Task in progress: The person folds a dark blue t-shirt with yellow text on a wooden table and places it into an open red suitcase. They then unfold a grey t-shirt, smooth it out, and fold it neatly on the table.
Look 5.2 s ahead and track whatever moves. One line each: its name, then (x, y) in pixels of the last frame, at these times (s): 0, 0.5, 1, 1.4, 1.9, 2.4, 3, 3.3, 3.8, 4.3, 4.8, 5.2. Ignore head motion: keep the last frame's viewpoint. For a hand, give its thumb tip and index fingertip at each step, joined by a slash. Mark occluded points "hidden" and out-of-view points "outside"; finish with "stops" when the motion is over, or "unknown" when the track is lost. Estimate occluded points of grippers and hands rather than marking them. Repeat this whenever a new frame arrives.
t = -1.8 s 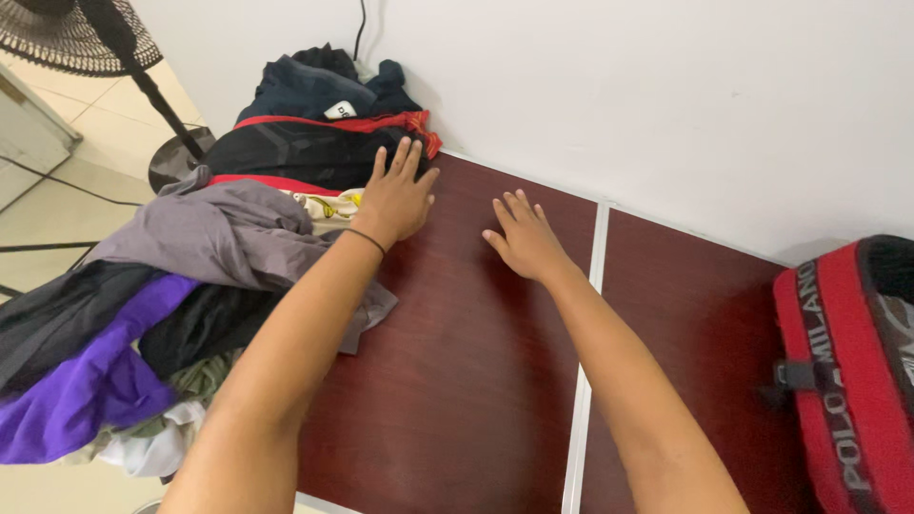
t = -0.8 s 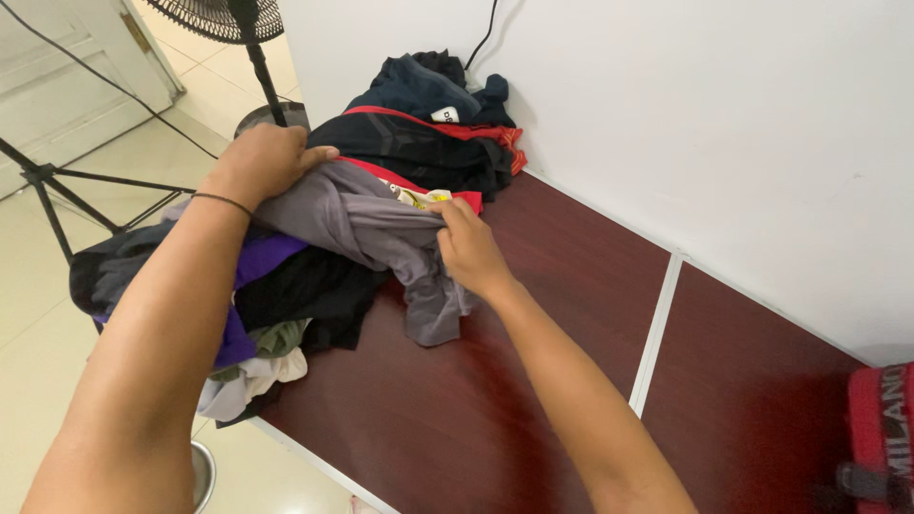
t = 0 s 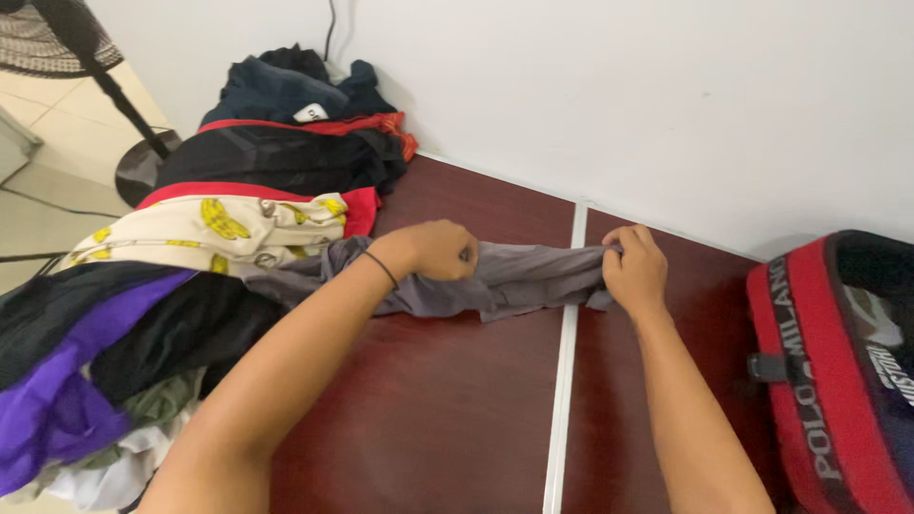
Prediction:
grey t-shirt: (450, 290) (485, 297) (527, 286) (535, 295) (529, 292) (530, 285) (536, 282) (534, 289) (552, 267) (559, 268) (551, 263) (557, 278)
left hand: (470, 275)/(471, 265) (505, 283)/(498, 259) (572, 190)/(581, 184) (589, 226)/(591, 198) (533, 255)/(523, 245) (526, 231)/(515, 225) (529, 228)/(516, 223) (536, 260)/(519, 250) (527, 191)/(524, 180) (559, 287)/(541, 270) (522, 287)/(525, 277) (523, 283)/(509, 277)
right hand: (615, 252)/(608, 245) (614, 292)/(629, 277) (656, 338)/(668, 342) (677, 294)/(693, 293) (618, 279)/(624, 265) (682, 298)/(690, 272) (723, 249)/(707, 244) (645, 288)/(659, 276) (695, 221)/(706, 216) (677, 291)/(681, 335) (682, 316)/(692, 299) (691, 338)/(697, 310)

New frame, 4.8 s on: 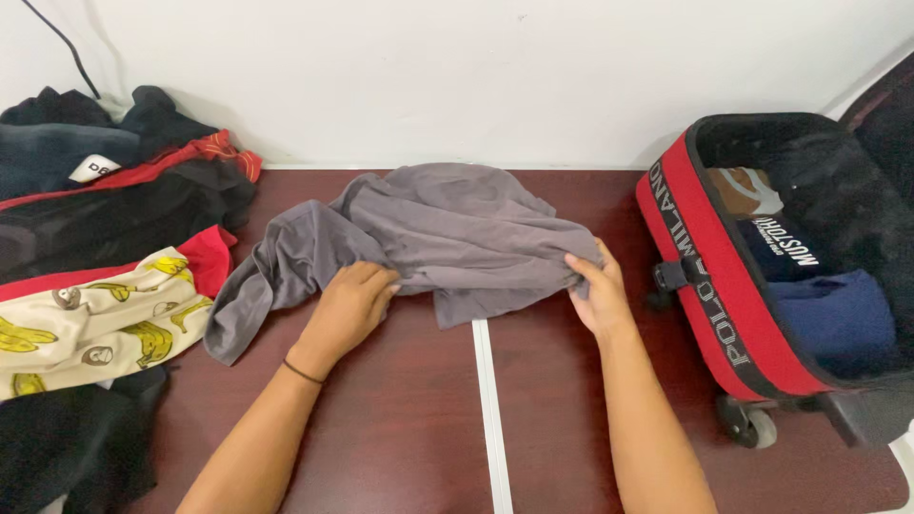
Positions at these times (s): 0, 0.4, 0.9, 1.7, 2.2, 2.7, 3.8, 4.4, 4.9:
grey t-shirt: (421, 250) (431, 265) (451, 320) (439, 329) (465, 341) (467, 339) (462, 316) (455, 332) (441, 326)
left hand: (395, 289)/(395, 277) (389, 287)/(375, 285) (400, 395)/(377, 354) (410, 229)/(398, 220) (326, 282)/(320, 263) (278, 274)/(271, 265) (337, 272)/(318, 257) (227, 334)/(218, 315) (372, 213)/(356, 201)
right hand: (568, 259)/(575, 237) (581, 279)/(582, 247) (590, 364)/(621, 314) (462, 224)/(463, 205) (538, 245)/(546, 220) (511, 239)/(511, 207) (501, 233)/(509, 212) (510, 237)/(524, 210) (489, 223)/(496, 206)

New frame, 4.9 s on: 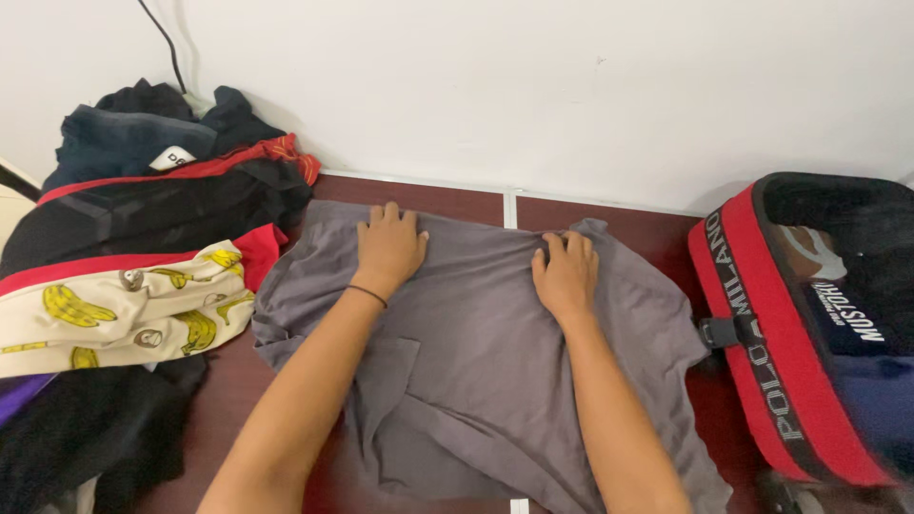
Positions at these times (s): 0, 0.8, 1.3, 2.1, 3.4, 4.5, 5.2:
grey t-shirt: (478, 350) (487, 350) (480, 372) (476, 418) (474, 399) (463, 372) (470, 365)
left hand: (425, 231)/(410, 217) (406, 263)/(392, 238) (405, 327)/(386, 277) (404, 373)/(381, 315) (414, 285)/(388, 264) (411, 241)/(382, 202) (397, 241)/(375, 229)
right hand: (537, 253)/(546, 237) (553, 264)/(561, 236) (547, 281)/(552, 251) (541, 333)/(549, 301) (560, 291)/(563, 266) (599, 242)/(596, 241) (570, 252)/(580, 230)

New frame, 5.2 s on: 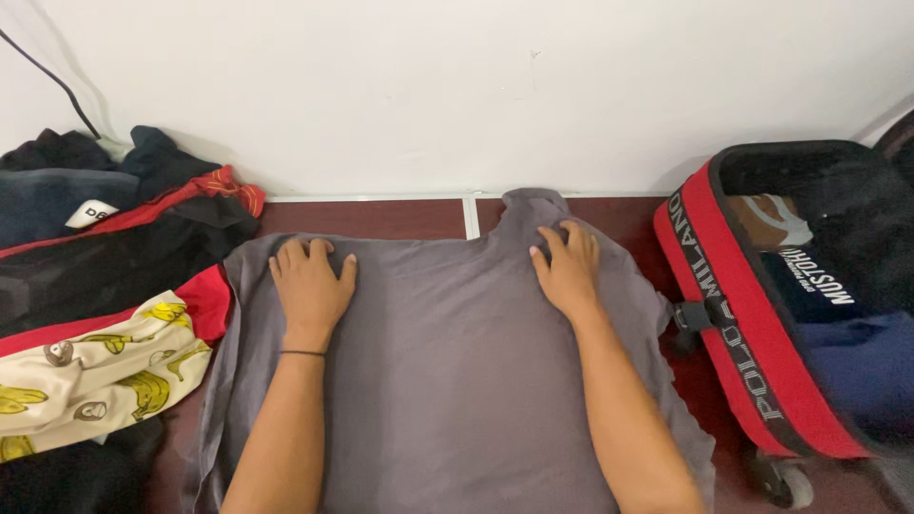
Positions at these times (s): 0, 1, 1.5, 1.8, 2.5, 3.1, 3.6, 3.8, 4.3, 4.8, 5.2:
grey t-shirt: (443, 378) (460, 380) (470, 369) (464, 368) (478, 364) (477, 358) (477, 360) (474, 362) (472, 363) (465, 375) (453, 396)
left hand: (352, 259)/(328, 250) (536, 230)/(523, 224) (531, 218)/(519, 206) (523, 216)/(511, 197) (575, 211)/(571, 205) (586, 186)/(576, 177) (581, 225)/(588, 203) (574, 223)/(577, 195) (579, 246)/(587, 219) (510, 223)/(514, 210) (430, 293)/(421, 257)
right hand: (532, 250)/(541, 225) (588, 216)/(592, 209) (598, 208)/(602, 195) (599, 206)/(610, 194) (575, 260)/(582, 233) (579, 262)/(594, 235) (579, 263)/(603, 236) (582, 264)/(615, 241) (587, 266)/(618, 243) (590, 267)/(623, 245) (569, 268)/(581, 246)

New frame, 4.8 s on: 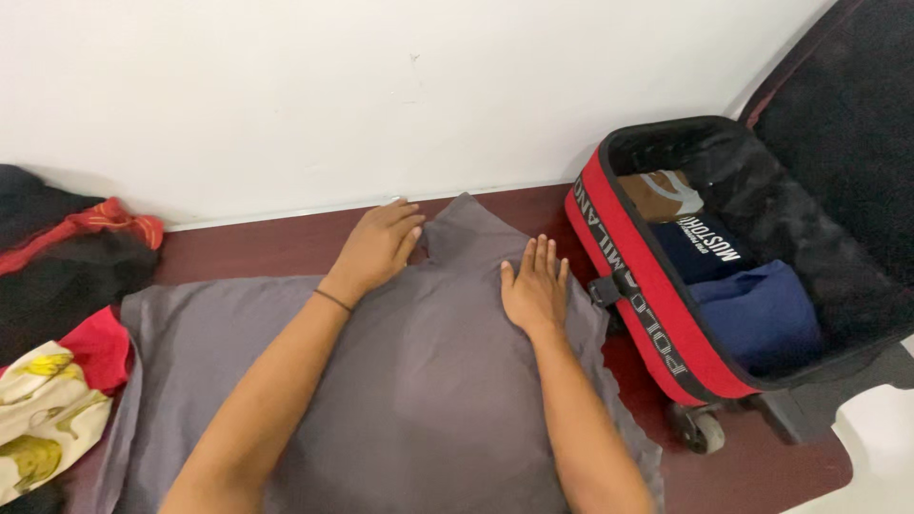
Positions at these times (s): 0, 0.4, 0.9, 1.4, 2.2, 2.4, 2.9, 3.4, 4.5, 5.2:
grey t-shirt: (393, 393) (381, 417) (373, 414) (381, 418) (387, 395) (384, 397) (388, 372) (380, 370) (403, 351) (382, 350)
left hand: (416, 233)/(419, 219) (344, 315)/(331, 279) (262, 309)/(232, 273) (249, 302)/(215, 269) (234, 293)/(198, 260) (239, 310)/(218, 290) (251, 286)/(216, 255) (387, 354)/(381, 315) (598, 284)/(596, 266) (597, 362)/(598, 323)
right hand: (506, 266)/(536, 241) (483, 270)/(493, 246) (419, 291)/(435, 254) (425, 289)/(440, 255) (396, 275)/(413, 237) (421, 282)/(436, 248) (445, 262)/(460, 229) (493, 325)/(508, 288) (622, 358)/(639, 341) (624, 413)/(631, 420)

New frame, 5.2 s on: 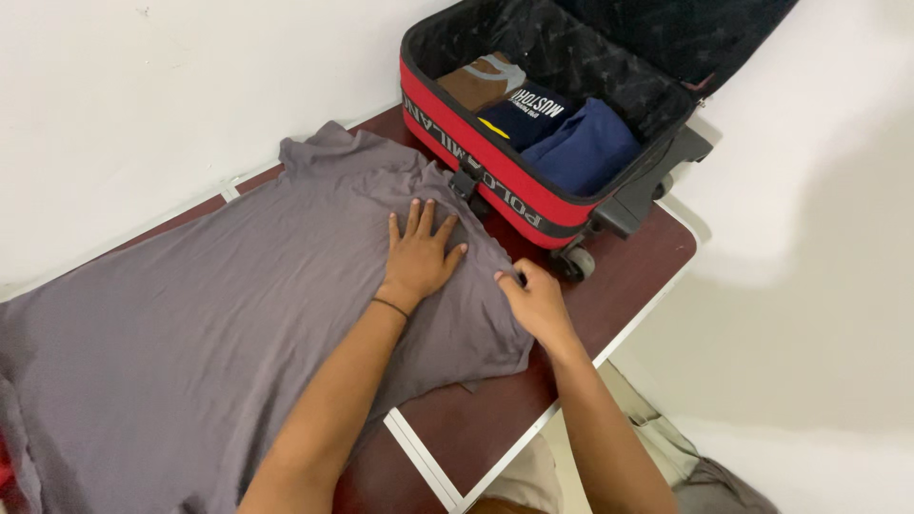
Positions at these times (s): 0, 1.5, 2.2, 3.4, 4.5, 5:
grey t-shirt: (257, 328) (260, 341) (267, 352) (257, 352) (230, 400) (224, 385)
left hand: (464, 248)/(454, 214) (458, 312)/(460, 280) (478, 429)/(475, 415) (442, 446)/(456, 426) outside (109, 473)/(100, 477)
right hand: (502, 280)/(513, 283) (512, 312)/(502, 297) (526, 305)/(506, 303) (474, 335)/(485, 320) (202, 359)/(208, 351) (190, 511)/(154, 484)

